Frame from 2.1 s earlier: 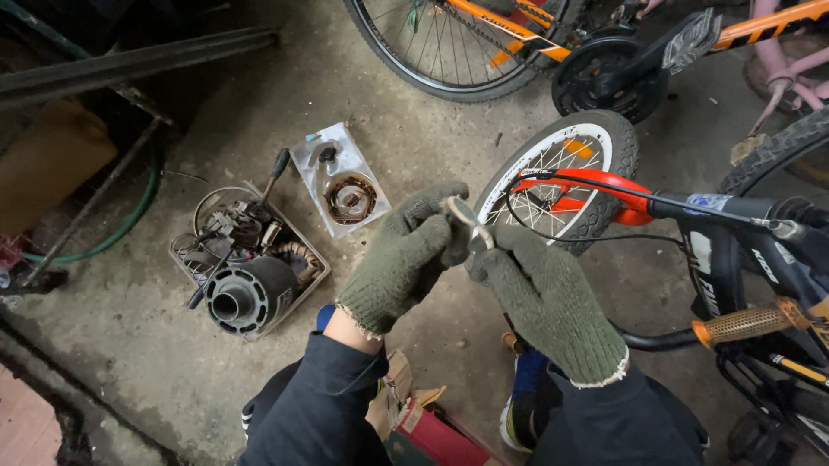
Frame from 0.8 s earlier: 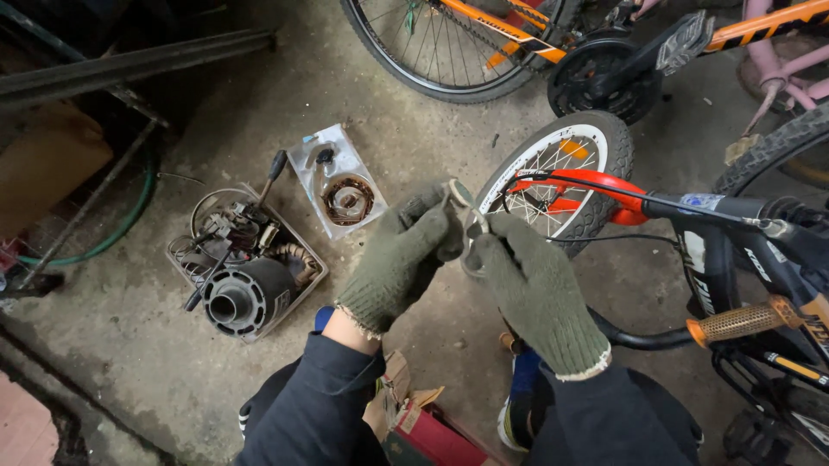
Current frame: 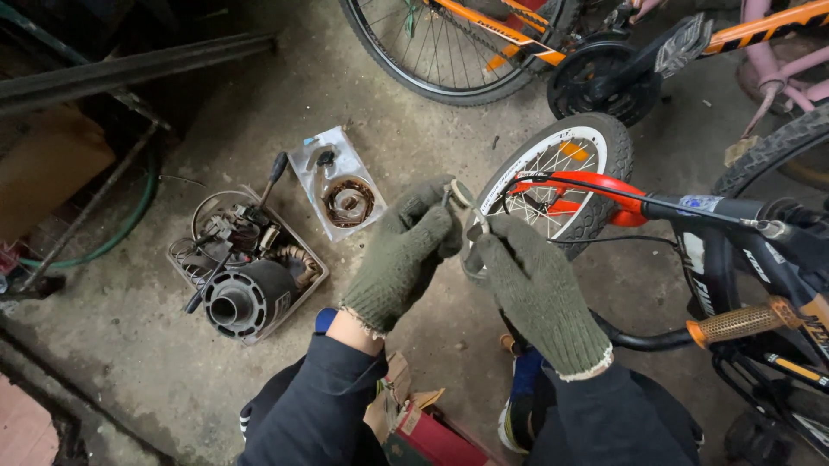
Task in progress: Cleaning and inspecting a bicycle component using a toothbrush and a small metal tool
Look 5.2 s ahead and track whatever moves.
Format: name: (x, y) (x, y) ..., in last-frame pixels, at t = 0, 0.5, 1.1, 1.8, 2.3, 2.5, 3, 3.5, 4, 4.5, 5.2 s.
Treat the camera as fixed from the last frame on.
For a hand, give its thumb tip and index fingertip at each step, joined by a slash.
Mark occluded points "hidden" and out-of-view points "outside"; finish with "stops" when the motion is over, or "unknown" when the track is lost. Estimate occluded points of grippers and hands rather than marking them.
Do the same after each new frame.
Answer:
small silver bicycle part with oval head and clamp: (471, 212) (457, 223) (472, 211) (476, 211) (460, 226) (479, 211) (460, 224) (461, 226) (469, 212) (454, 225) (457, 228)
small metal hex key: (446, 197) (433, 188) (451, 204) (455, 202) (459, 209) (461, 212) (457, 211) (453, 209) (450, 207) (435, 191) (442, 194)
left hand: (446, 207)/(451, 180) (435, 201)/(440, 178) (455, 212)/(460, 195) (450, 217)/(457, 191) (444, 213)/(451, 189) (466, 228)/(469, 200) (444, 215)/(450, 189) (444, 208)/(459, 191) (453, 215)/(460, 199) (427, 208)/(439, 181) (437, 211)/(447, 189)
right hand: (481, 240)/(472, 231) (475, 262)/(460, 248) (490, 247)/(484, 227) (486, 236)/(478, 228) (477, 266)/(460, 252) (491, 246)/(481, 232) (467, 263)/(468, 241) (481, 271)/(476, 237) (478, 233)/(474, 229) (477, 273)/(463, 238) (469, 264)/(468, 224)

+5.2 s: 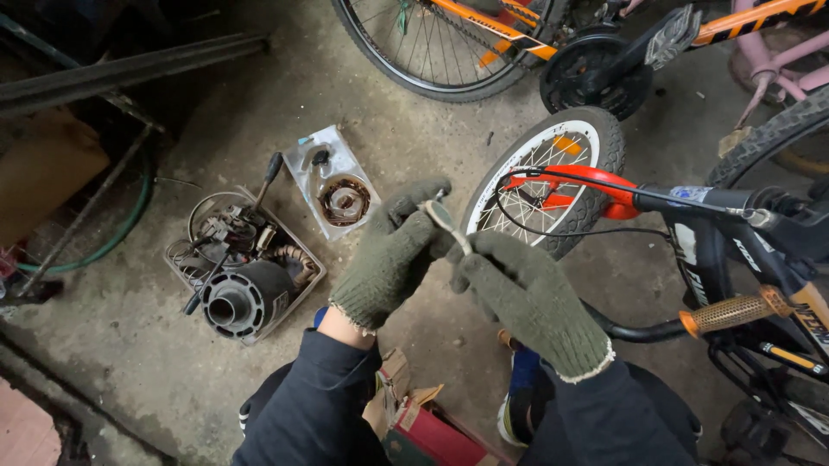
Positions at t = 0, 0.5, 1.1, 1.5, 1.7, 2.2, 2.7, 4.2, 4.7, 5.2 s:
small silver bicycle part with oval head and clamp: (452, 229) (471, 210) (450, 228) (498, 221) (487, 237) (494, 232) (520, 207) (472, 210) (471, 212) (481, 210)
small metal hex key: (437, 195) (443, 204) (436, 195) (456, 216) hidden hidden hidden hidden hidden (357, 289)
small dark screw: hidden hidden hidden hidden hidden hidden (458, 202) hidden (444, 188) hidden
left hand: (431, 212)/(441, 190) (441, 217)/(448, 190) (432, 209)/(440, 186) (461, 221)/(463, 204) (471, 251)/(479, 238) (479, 228)/(494, 238) (458, 204)/(462, 216) (449, 193)/(450, 207) (438, 188)/(442, 204) (461, 206)/(459, 219)
right hand: (465, 265)/(463, 225) (469, 243)/(466, 242) (466, 261)/(459, 247) (486, 248)/(491, 224) (469, 260)/(478, 221) (489, 255)/(493, 226) (504, 248)/(490, 229) (469, 267)/(462, 238) (473, 269)/(460, 242) (475, 246)/(465, 258)

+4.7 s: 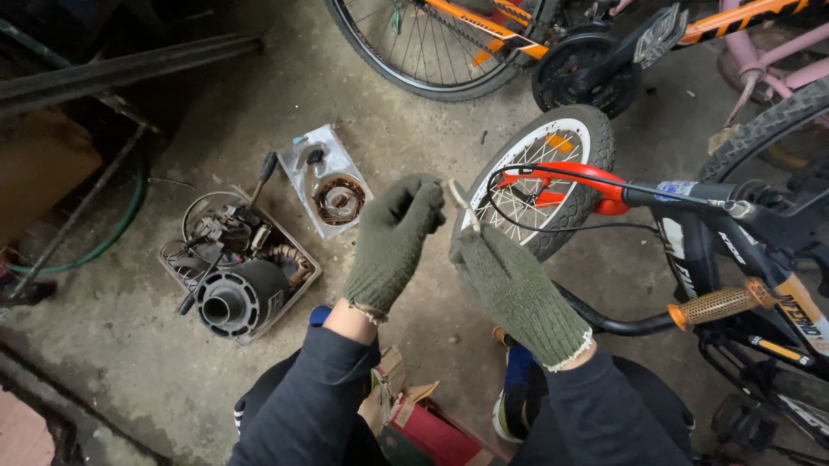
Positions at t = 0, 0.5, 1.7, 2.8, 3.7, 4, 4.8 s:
left hand: (433, 183)/(437, 198) (456, 200)/(454, 213) (452, 197)/(449, 203) (433, 185)/(439, 190) (452, 193)/(447, 194) (457, 197)/(452, 192) (442, 188)/(438, 186)
right hand: (469, 264)/(455, 237) (471, 241)/(460, 253) (461, 268)/(457, 244) (460, 269)/(447, 251) (467, 241)/(449, 253) (484, 239)/(462, 256) (468, 276)/(463, 245)

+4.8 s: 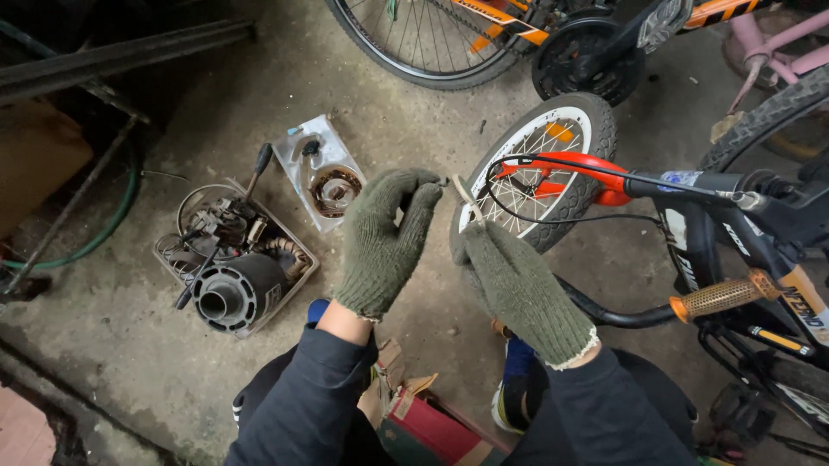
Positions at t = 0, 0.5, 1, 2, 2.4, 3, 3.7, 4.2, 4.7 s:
small dark screw: (443, 181) (450, 189) (447, 185) (456, 193) (460, 196) (455, 188) (449, 179) hidden hidden
left hand: (441, 183)/(436, 181) (446, 187)/(443, 183) (445, 188)/(442, 182) (461, 196)/(456, 189) (452, 192)/(448, 186) (440, 183)/(440, 201) (452, 183)/(454, 195) (460, 198)/(450, 173) (445, 182)/(440, 167)
right hand: (467, 271)/(462, 240) (476, 269)/(469, 230) (476, 274)/(468, 239) (473, 232)/(458, 254) (472, 234)/(459, 244) (463, 256)/(450, 242) (462, 263)/(454, 238) (469, 257)/(468, 220) (465, 258)/(465, 226)

